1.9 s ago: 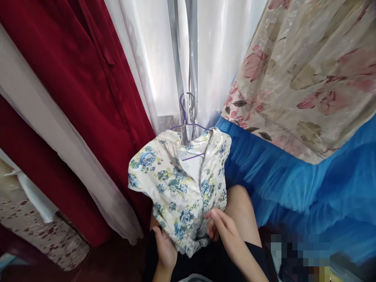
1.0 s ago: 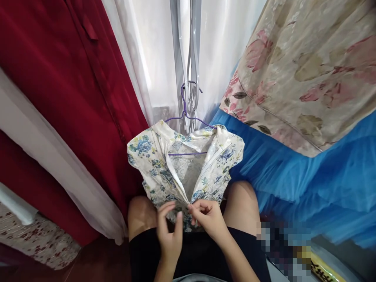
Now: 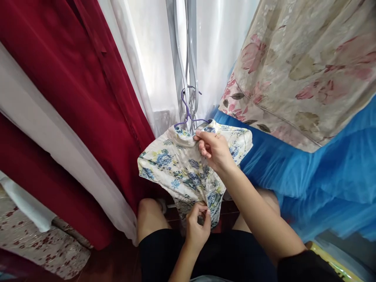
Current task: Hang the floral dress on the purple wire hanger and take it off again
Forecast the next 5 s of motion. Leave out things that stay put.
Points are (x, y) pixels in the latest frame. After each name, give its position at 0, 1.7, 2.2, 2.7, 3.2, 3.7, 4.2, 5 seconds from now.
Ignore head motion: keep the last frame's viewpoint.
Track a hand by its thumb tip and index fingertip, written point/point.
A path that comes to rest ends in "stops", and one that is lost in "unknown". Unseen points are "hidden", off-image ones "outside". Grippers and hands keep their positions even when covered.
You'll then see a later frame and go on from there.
white dress with blue flowers: (191, 172) (209, 190) (216, 220) (241, 195) (199, 180) (195, 170) (191, 171) (203, 170)
purple wire hanger: (190, 125) (190, 125) (190, 125) (190, 125) (190, 125) (190, 125) (190, 125) (178, 114)
left hand: (208, 211)/(209, 212) (194, 178)/(196, 177) (211, 189)/(209, 175) (202, 210)/(196, 212) (174, 186)/(168, 189) (146, 156)/(149, 152) (154, 129)/(154, 126) (160, 127)/(158, 136)
right hand: (196, 132)/(195, 140) (224, 179)/(223, 181) (216, 219)/(204, 210) unknown

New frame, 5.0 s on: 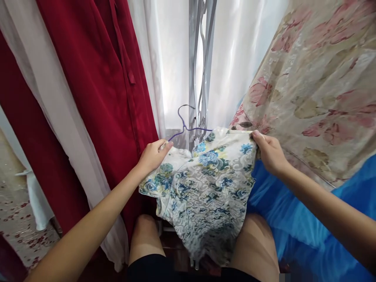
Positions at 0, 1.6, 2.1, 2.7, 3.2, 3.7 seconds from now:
white dress with blue flowers: (206, 192) (202, 204) (191, 201) (212, 193) (205, 190) (212, 196)
purple wire hanger: (188, 136) (209, 157) (209, 155) (206, 150) stops
left hand: (171, 144)/(168, 151) (183, 216)/(179, 208) unknown
right hand: (253, 132)/(253, 149) (247, 183)/(255, 160) (205, 209)/(206, 223) (216, 220)/(216, 233) (217, 165)/(216, 176) (217, 165)/(211, 172)

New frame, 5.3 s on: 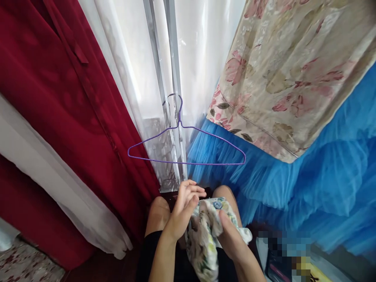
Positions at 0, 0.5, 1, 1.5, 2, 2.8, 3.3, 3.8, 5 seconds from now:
white dress with blue flowers: (209, 233) (216, 225) (201, 180) (184, 178) (184, 176) (178, 175) (185, 184) (189, 186) hidden
purple wire hanger: (183, 146) (183, 146) (183, 146) (183, 146) (183, 146) (183, 146) (183, 146) (180, 136) hidden
left hand: (199, 196)/(205, 190) (183, 226)/(173, 223) (174, 196)/(167, 203) (143, 179)/(144, 178) (131, 146)/(139, 139) (117, 134)/(124, 132) (154, 130)/(158, 133) (143, 145)/(142, 145) unknown

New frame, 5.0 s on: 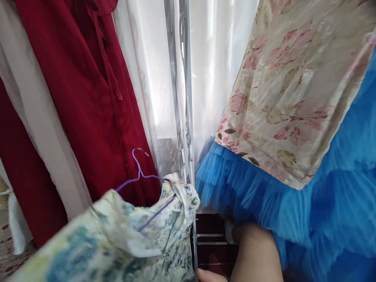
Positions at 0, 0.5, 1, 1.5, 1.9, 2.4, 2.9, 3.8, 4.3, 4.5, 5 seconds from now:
white dress with blue flowers: hidden hidden (179, 208) (181, 206) (187, 200) (188, 198) (184, 202) (179, 195) (191, 215) (192, 232) (190, 246)

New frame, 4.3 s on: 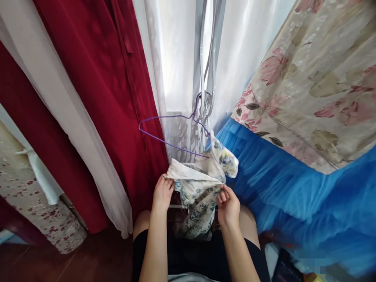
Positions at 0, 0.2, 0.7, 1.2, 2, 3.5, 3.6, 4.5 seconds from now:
white dress with blue flowers: (201, 188) (203, 203) (205, 215) (221, 234) (199, 180) (200, 186) (164, 213) (202, 177)
purple wire hanger: (185, 135) (185, 135) (185, 135) (185, 135) (185, 135) (174, 124) (141, 151) (228, 118)
left hand: (165, 173)/(166, 176) (184, 181)/(186, 186) (202, 185)/(205, 173) (189, 227)/(183, 226) unknown
right hand: (223, 184)/(221, 188) (225, 186)/(220, 188) (202, 205)/(201, 206) (248, 216)/(262, 220) (215, 137)/(216, 139) (230, 136)/(234, 151) (216, 264)/(201, 243) (257, 147)/(263, 127)

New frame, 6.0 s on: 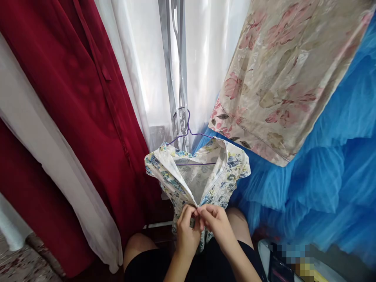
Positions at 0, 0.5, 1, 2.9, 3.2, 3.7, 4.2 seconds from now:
white dress with blue flowers: (197, 184) (192, 186) (197, 190) (243, 252) (234, 204) (209, 190) (193, 180)
left hand: (197, 214)/(200, 220) (197, 225)/(204, 221) (194, 149)/(195, 152) (229, 278)/(225, 262) (209, 231)/(206, 232) (186, 212)/(179, 211) (144, 160)/(143, 154)
right hand: (198, 207)/(198, 218) (197, 143)/(198, 151) (197, 151)/(196, 158) (260, 236)/(259, 237) (254, 169)/(259, 167) (208, 144)/(208, 145) (210, 144)/(210, 142)

